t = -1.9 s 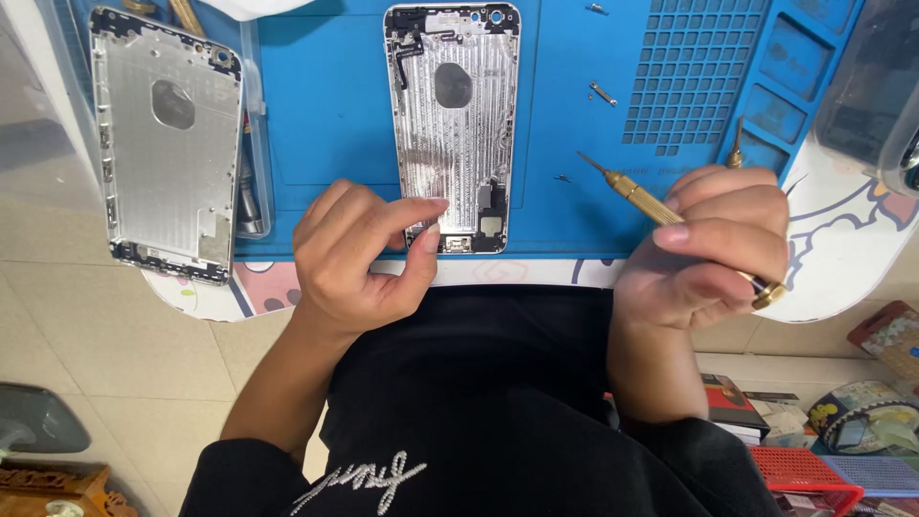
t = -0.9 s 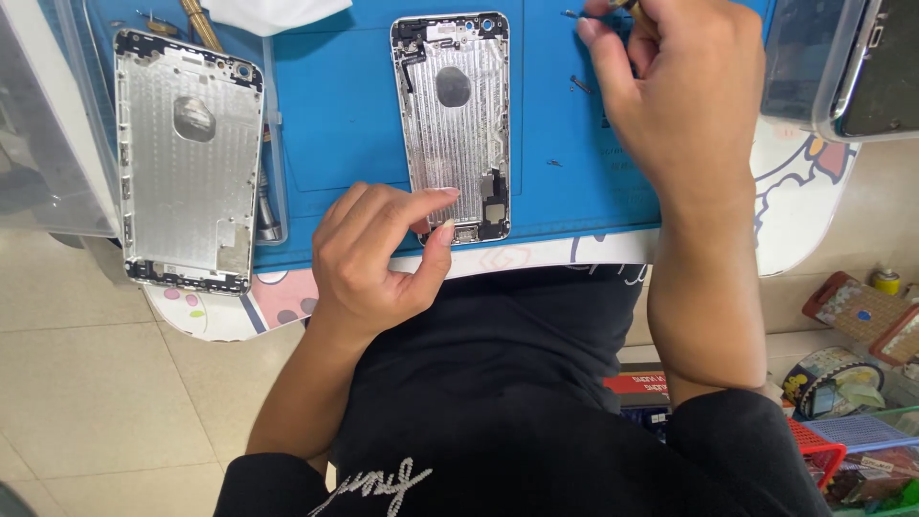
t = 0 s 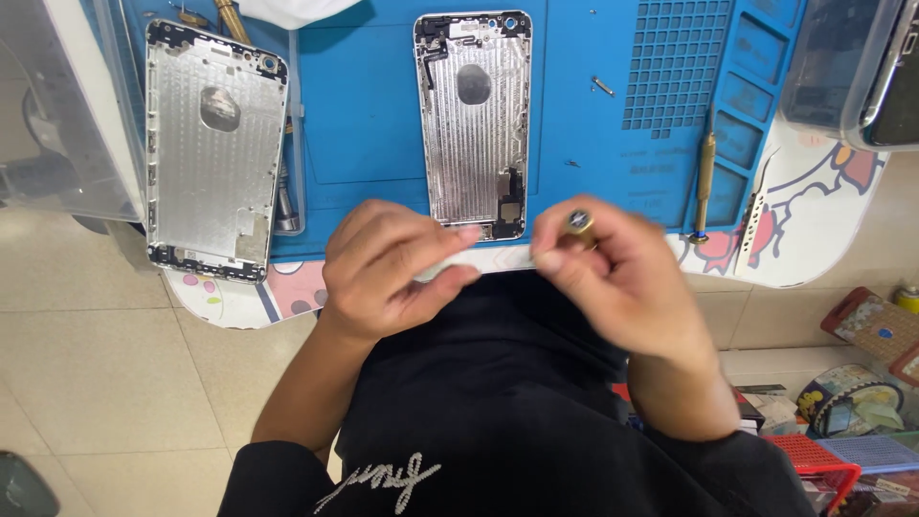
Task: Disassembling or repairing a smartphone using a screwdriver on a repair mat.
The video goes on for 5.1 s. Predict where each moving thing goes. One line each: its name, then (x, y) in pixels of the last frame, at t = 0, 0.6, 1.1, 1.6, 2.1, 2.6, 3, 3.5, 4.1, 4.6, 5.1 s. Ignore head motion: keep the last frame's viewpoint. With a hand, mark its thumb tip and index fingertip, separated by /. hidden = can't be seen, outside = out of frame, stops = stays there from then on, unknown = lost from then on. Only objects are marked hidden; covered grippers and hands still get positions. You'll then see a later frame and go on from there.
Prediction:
silver phone back housing with black components: (474, 124) (474, 124) (474, 124) (473, 119) (473, 110) (457, 144) (507, 252) (557, 305) (560, 312) (542, 326) (529, 338)
gold precision screwdriver with black band: (580, 227) (527, 255) (524, 274) (607, 290) (593, 306) (583, 294) (599, 322) (673, 355) (674, 326) (639, 317) (532, 306)
tiny metal bracket: hidden hidden hidden (563, 284) (557, 296) (553, 289) (558, 334) (650, 375) (643, 321) (608, 306) hidden
left hand: (484, 268)/(468, 233) (515, 305)/(506, 280) (506, 321)/(497, 286) (525, 223)/(436, 114) (484, 233)/(407, 121) (455, 272)/(333, 149) (455, 359)/(458, 197) (473, 263)/(543, 256) (493, 271)/(549, 293) (491, 282)/(558, 276) (498, 271)/(559, 312)
right hand: (542, 258)/(543, 254) (496, 285)/(495, 283) (499, 296)/(498, 291) (571, 299)/(573, 295) (562, 318)/(561, 313) (553, 305)/(554, 300) (558, 333)/(561, 327) (625, 365)/(631, 354) (624, 312)/(647, 306) (595, 296)/(609, 296) (530, 312)/(514, 294)

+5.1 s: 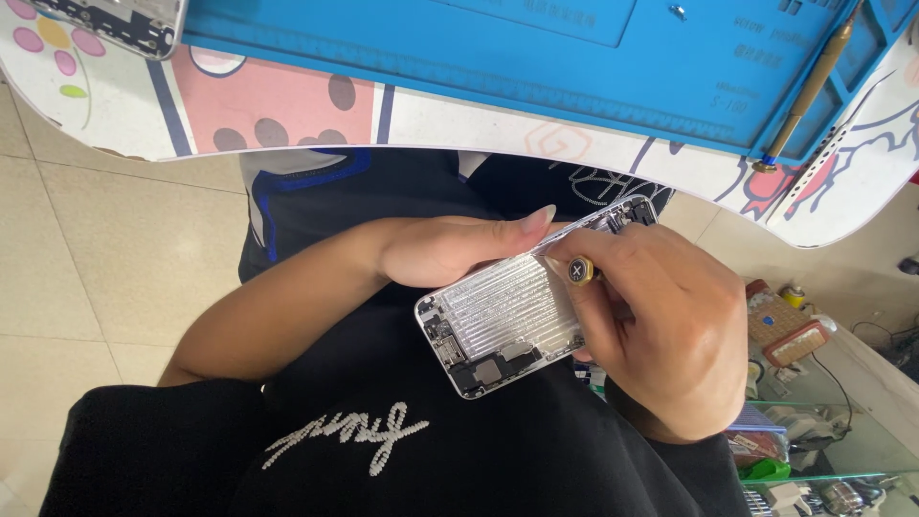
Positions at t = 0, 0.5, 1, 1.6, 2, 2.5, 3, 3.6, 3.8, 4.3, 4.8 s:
silver phone back housing with black components: (520, 304) (516, 302) (519, 299) (518, 301) (515, 300) (516, 303) (516, 300) (547, 288) (560, 299) (627, 311) (634, 297)
gold precision screwdriver with black band: (580, 271) (568, 266) (561, 278) (560, 283) (565, 281) (561, 280) (571, 276) (802, 240) (815, 236) (801, 234) (813, 220)
left hand: (536, 210)/(586, 284) (534, 215)/(577, 289) (536, 211)/(579, 293) (537, 216)/(579, 294) (533, 213)/(582, 287) (534, 216)/(586, 281) (532, 210)/(580, 287) (517, 204)/(557, 262) (532, 206)/(573, 267) (574, 263)/(589, 266) (574, 249)/(594, 230)
right hand: (569, 279)/(562, 250) (559, 270)/(560, 241) (565, 274)/(557, 240) (567, 284)/(557, 245) (577, 275)/(561, 234) (569, 275)/(559, 238) (579, 279)/(568, 240) (810, 340)/(746, 252) (836, 414)/(724, 234) (763, 396)/(710, 241) (782, 375)/(722, 227)

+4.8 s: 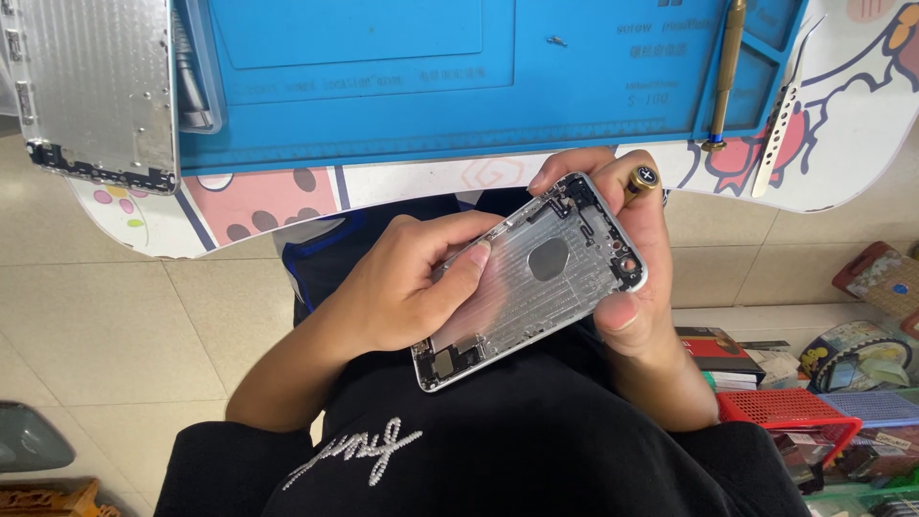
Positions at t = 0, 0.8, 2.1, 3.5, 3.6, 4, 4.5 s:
silver phone back housing with black components: (528, 281) (522, 285) (458, 120) (457, 114) (459, 115) (454, 113) (451, 118)
gold precision screwdriver with black band: (640, 181) (635, 189) outside outside outside outside outside
left hand: (486, 251)/(514, 231) (478, 254)/(511, 237) (396, 78)/(433, 50) (397, 74)/(436, 49) stops
right hand: (613, 321)/(601, 203) (597, 323)/(599, 207) outside outside outside outside outside

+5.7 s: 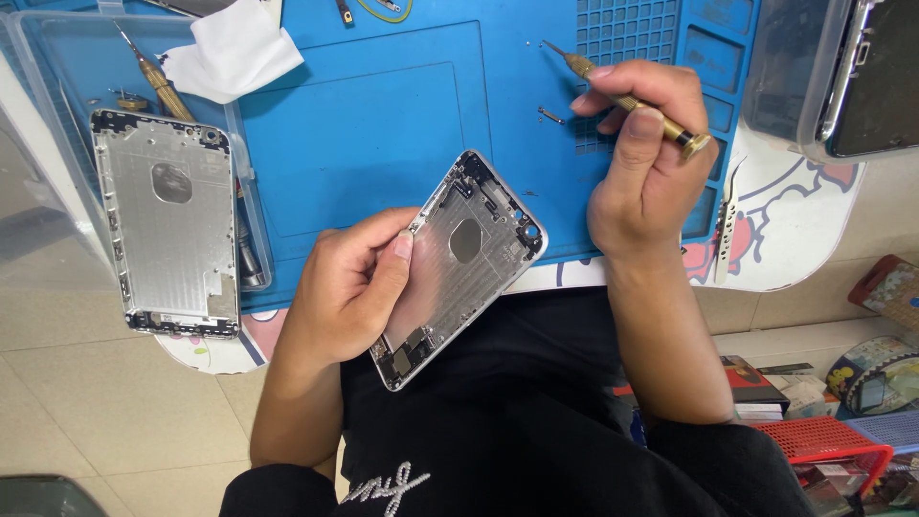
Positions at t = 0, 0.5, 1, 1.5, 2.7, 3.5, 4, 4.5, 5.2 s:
silver phone back housing with black components: (454, 269) (457, 269) (457, 268) (453, 270) (431, 254) (418, 255) (419, 263) (418, 255) (431, 244)
gold precision screwdriver with black band: (629, 101) (627, 99) (627, 103) (612, 127) (604, 219) (492, 305) (499, 296) (554, 307) (579, 237)
left hand: (405, 240)/(435, 214) (408, 240)/(437, 213) (407, 239)/(437, 214) (405, 238)/(438, 213) (384, 235)/(417, 211) (361, 250)/(399, 217) (359, 254)/(400, 226) (359, 248)/(396, 218) (369, 234)/(405, 205)
right hand: (646, 112)/(605, 87) (637, 99)/(602, 86) (642, 107)/(608, 91) (636, 119)/(602, 118) (557, 207)/(542, 194) (487, 317)/(466, 266) (503, 313)/(497, 247) (508, 339)/(533, 286) (563, 233)/(548, 219)

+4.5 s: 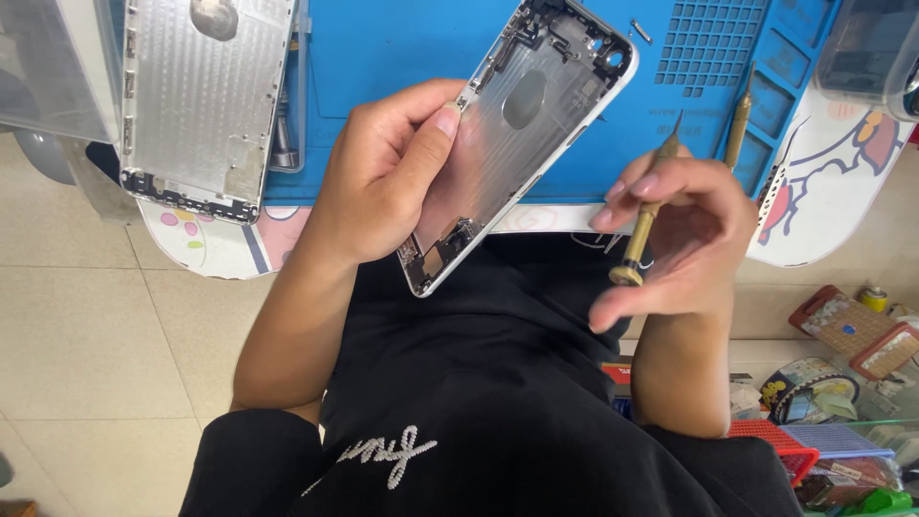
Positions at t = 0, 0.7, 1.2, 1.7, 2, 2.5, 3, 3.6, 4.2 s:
silver phone back housing with black components: (508, 141) (521, 133) (522, 132) (523, 134) (522, 135) (526, 133) (526, 132) (517, 131) (518, 133)
gold precision screwdriver with black band: (648, 210) (669, 152) (661, 148) (659, 147) (657, 154) (653, 160) (632, 209) (598, 253) (644, 208)
right hand: (588, 243)/(624, 190) (660, 141)/(631, 137) (635, 141)/(615, 132) (636, 136)/(614, 131) (636, 137)/(612, 144) (630, 144)/(609, 143) (574, 163)/(587, 161) (546, 212)/(539, 181) (609, 159)/(592, 149)

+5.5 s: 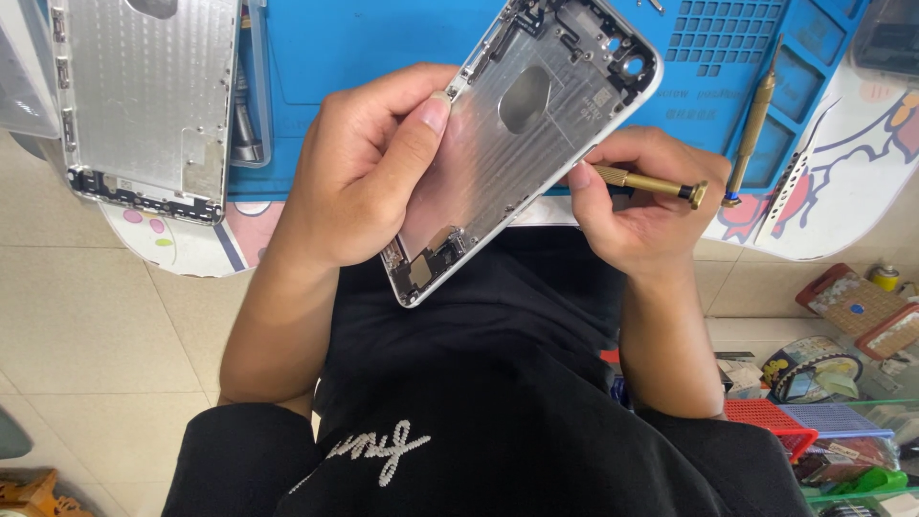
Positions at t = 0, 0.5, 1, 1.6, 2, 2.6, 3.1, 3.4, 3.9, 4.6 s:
silver phone back housing with black components: (514, 136) (513, 136) (512, 137) (514, 136) (515, 137) (516, 131) (513, 133) (515, 133) (520, 142) (542, 184)
gold precision screwdriver with black band: (639, 181) (640, 179) (641, 182) (646, 178) (639, 171) (628, 199) (620, 200) (622, 199) (682, 176) (673, 250)
left hand: (438, 105)/(480, 94) (436, 106)/(478, 94) (436, 107)/(478, 95) (439, 105)/(477, 94) (440, 105)/(478, 92) (436, 105)/(478, 92) (438, 104)/(476, 93) (440, 104)/(478, 93) (445, 111)/(486, 93) (488, 145)/(526, 122)
right hand: (577, 162)/(588, 158) (579, 158)/(592, 162) (579, 161)/(591, 163) (581, 155)/(596, 160) (588, 170)/(608, 155) (597, 172)/(608, 168) (574, 176)/(588, 177) (577, 172)/(592, 176) (680, 173)/(677, 165) (643, 236)/(676, 220)

